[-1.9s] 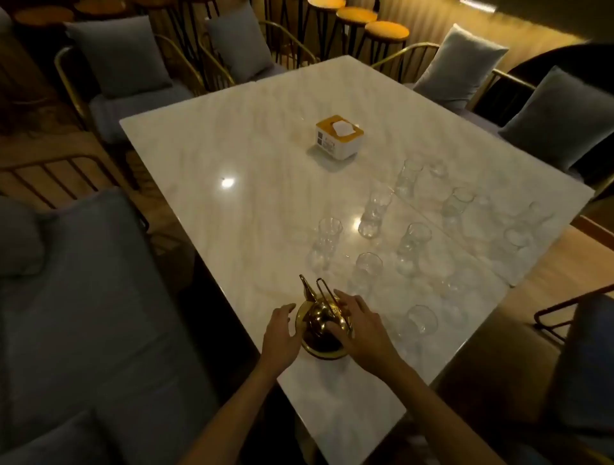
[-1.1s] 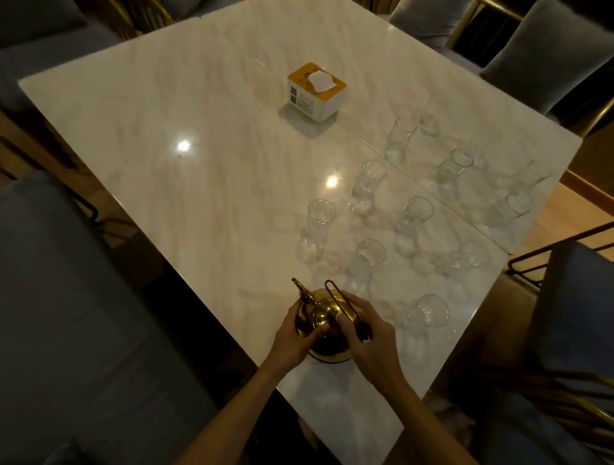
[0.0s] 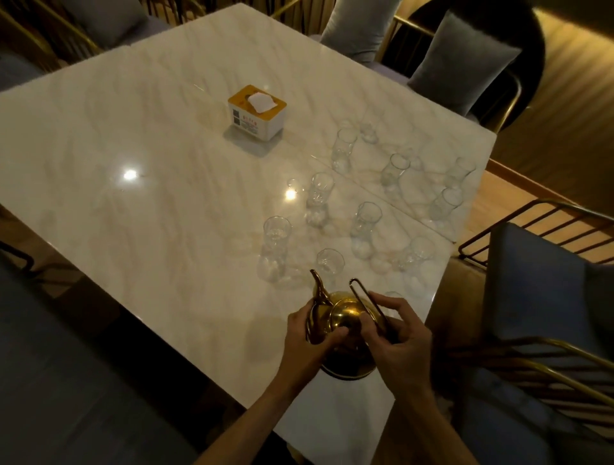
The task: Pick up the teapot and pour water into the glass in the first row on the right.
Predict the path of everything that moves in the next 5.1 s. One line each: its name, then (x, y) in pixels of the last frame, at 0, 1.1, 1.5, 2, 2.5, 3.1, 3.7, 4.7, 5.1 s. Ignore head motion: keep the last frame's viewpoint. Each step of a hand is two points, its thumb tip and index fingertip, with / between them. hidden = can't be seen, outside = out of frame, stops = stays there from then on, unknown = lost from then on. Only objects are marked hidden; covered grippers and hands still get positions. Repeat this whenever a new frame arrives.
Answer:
gold metal teapot: (345, 333) (493, 378) (495, 379) (504, 382) (512, 385) (515, 386) (515, 390) (507, 377) (484, 352)
left hand: (347, 330)/(324, 297) (474, 361)/(452, 339) (479, 361)/(445, 344) (492, 364)/(459, 349) (494, 366)/(465, 352) (487, 363)/(466, 351) (489, 366)/(464, 353) (489, 365)/(451, 336) (468, 338)/(430, 306)
right hand: (362, 319)/(371, 295) (502, 350)/(505, 329) (495, 343)/(493, 321) (496, 338)/(489, 314) (497, 335)/(488, 312) (497, 332)/(489, 310) (497, 335)/(487, 311) (515, 340)/(515, 324) (499, 315)/(504, 295)

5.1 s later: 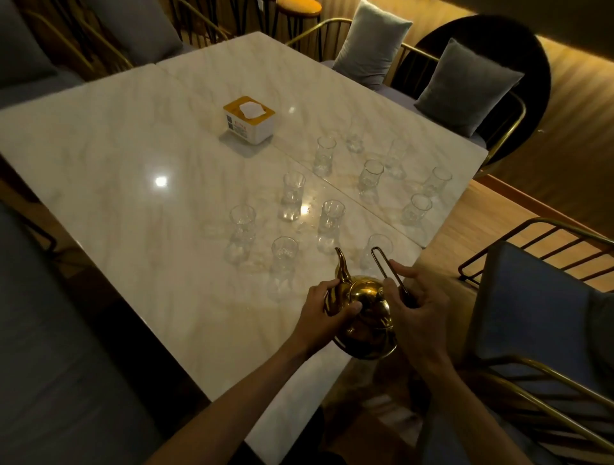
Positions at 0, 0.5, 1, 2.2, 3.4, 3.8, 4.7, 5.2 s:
gold metal teapot: (366, 314) (299, 293) (285, 299) (292, 302) (284, 297) (281, 284) (245, 253) (215, 245)
left hand: (360, 304)/(345, 281) (297, 277)/(297, 266) (285, 279)/(288, 276) (289, 280)/(293, 279) (286, 277)/(290, 273) (285, 271)/(284, 257) (243, 241)/(244, 227) (218, 231)/(230, 226)
right hand: (385, 282)/(392, 265) (314, 251)/(322, 242) (296, 248)/(301, 240) (294, 239)/(299, 234) (297, 249)/(302, 239) (299, 249)/(304, 236) (256, 216)/(262, 206) (232, 210)/(234, 201)

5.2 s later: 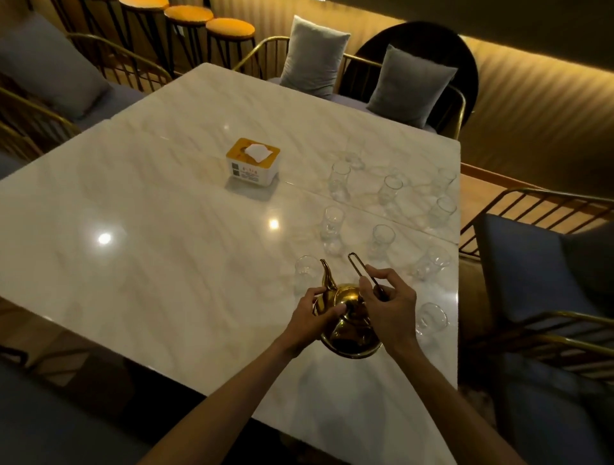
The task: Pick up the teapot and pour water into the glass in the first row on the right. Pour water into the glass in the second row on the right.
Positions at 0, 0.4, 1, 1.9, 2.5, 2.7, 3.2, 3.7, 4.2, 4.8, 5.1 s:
gold metal teapot: (349, 318) (335, 322) (340, 322) (345, 325) (344, 325) (344, 323) (340, 320) (329, 316) (330, 308) (391, 279) (451, 289)
left hand: (348, 303)/(330, 288) (332, 304)/(321, 295) (333, 303)/(324, 300) (335, 305)/(328, 305) (333, 302)/(326, 303) (333, 299)/(326, 301) (332, 298)/(326, 296) (326, 297)/(318, 290) (330, 293)/(321, 283) (389, 266)/(371, 246) (446, 277)/(416, 253)
right hand: (364, 279)/(366, 270) (348, 278)/(349, 269) (340, 266)/(340, 260) (337, 263)/(338, 255) (333, 260)/(334, 252) (333, 258)/(335, 250) (337, 261)/(337, 253) (337, 270)/(338, 259) (345, 272)/(347, 261) (419, 243)/(429, 229) (477, 251)/(496, 235)

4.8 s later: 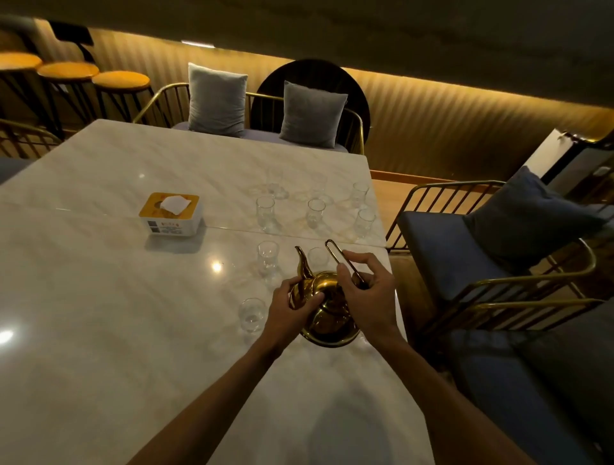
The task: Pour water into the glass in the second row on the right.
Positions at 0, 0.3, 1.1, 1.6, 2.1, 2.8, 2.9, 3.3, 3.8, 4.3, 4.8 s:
gold metal teapot: (327, 306) (381, 299) (446, 290) (467, 262) (458, 259) (442, 258) (441, 258) (442, 259) (445, 259) (448, 258) (452, 257)
left hand: (323, 293)/(304, 276) (374, 289)/(346, 272) (442, 282)/(403, 272) (460, 256)/(423, 257) (449, 252)/(421, 257) (424, 255)/(408, 263) (424, 255)/(407, 263) (426, 255)/(410, 265) (426, 258)/(414, 265) (430, 257)/(419, 263) (433, 256)/(424, 262)
right hand: (341, 267)/(346, 252) (390, 261)/(399, 244) (456, 254)/(451, 240) (469, 231)/(460, 221) (449, 229)/(438, 220) (419, 228)/(410, 224) (419, 228)/(409, 225) (416, 231)/(407, 228) (417, 231)/(406, 227) stops

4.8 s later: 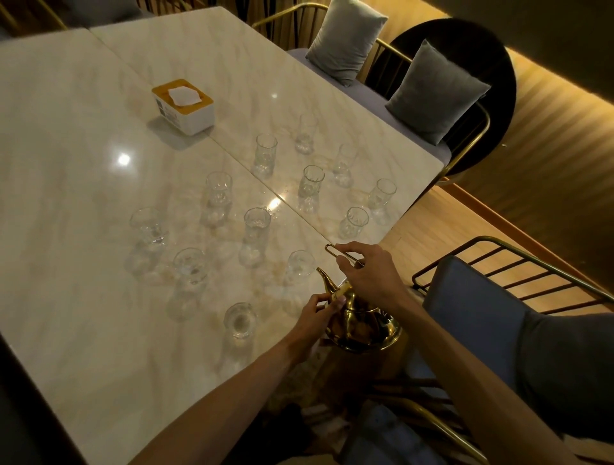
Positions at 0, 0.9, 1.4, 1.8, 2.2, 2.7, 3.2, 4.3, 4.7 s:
gold metal teapot: (362, 315) (353, 324) (354, 316) (368, 272) (348, 221) (330, 199) stops
left hand: (344, 298)/(338, 299) (339, 302)/(327, 298) (352, 299)/(332, 284) (365, 256)/(340, 240) (344, 210)/(318, 202) (327, 188)/(298, 195) (317, 203)/(293, 211) (311, 205)/(299, 218) (313, 203)/(302, 217)
right hand: (339, 255)/(337, 243) (343, 267)/(342, 254) (363, 273)/(367, 262) (381, 225)/(390, 223) (355, 180)/(363, 177) (326, 164)/(329, 159) (315, 171)/(316, 167) (294, 177)/(293, 175) (295, 177)/(295, 175)

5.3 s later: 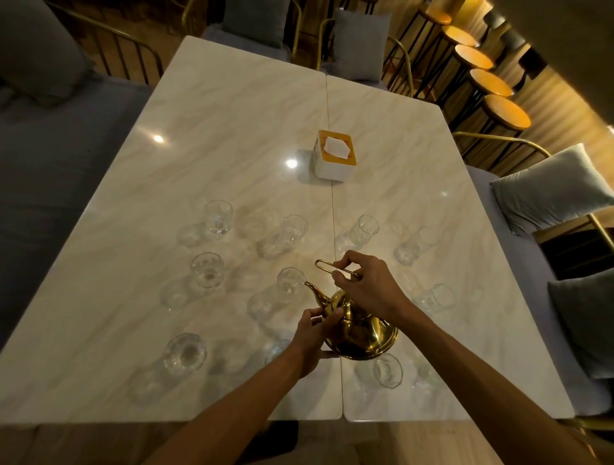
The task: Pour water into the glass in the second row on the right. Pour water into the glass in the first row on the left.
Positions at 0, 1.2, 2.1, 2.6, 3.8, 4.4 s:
gold metal teapot: (359, 324) (355, 327) (364, 275) (355, 240) (353, 243) (361, 243)
left hand: (341, 311)/(329, 312) (340, 315)/(323, 310) (361, 264)/(328, 250) (353, 228)/(328, 227) (340, 240)/(327, 244) (343, 239)/(332, 245)
right hand: (334, 271)/(336, 269) (345, 278)/(346, 274) (382, 235)/(391, 235) (368, 197)/(373, 199) (336, 202)/(339, 201) (335, 200)/(339, 200)

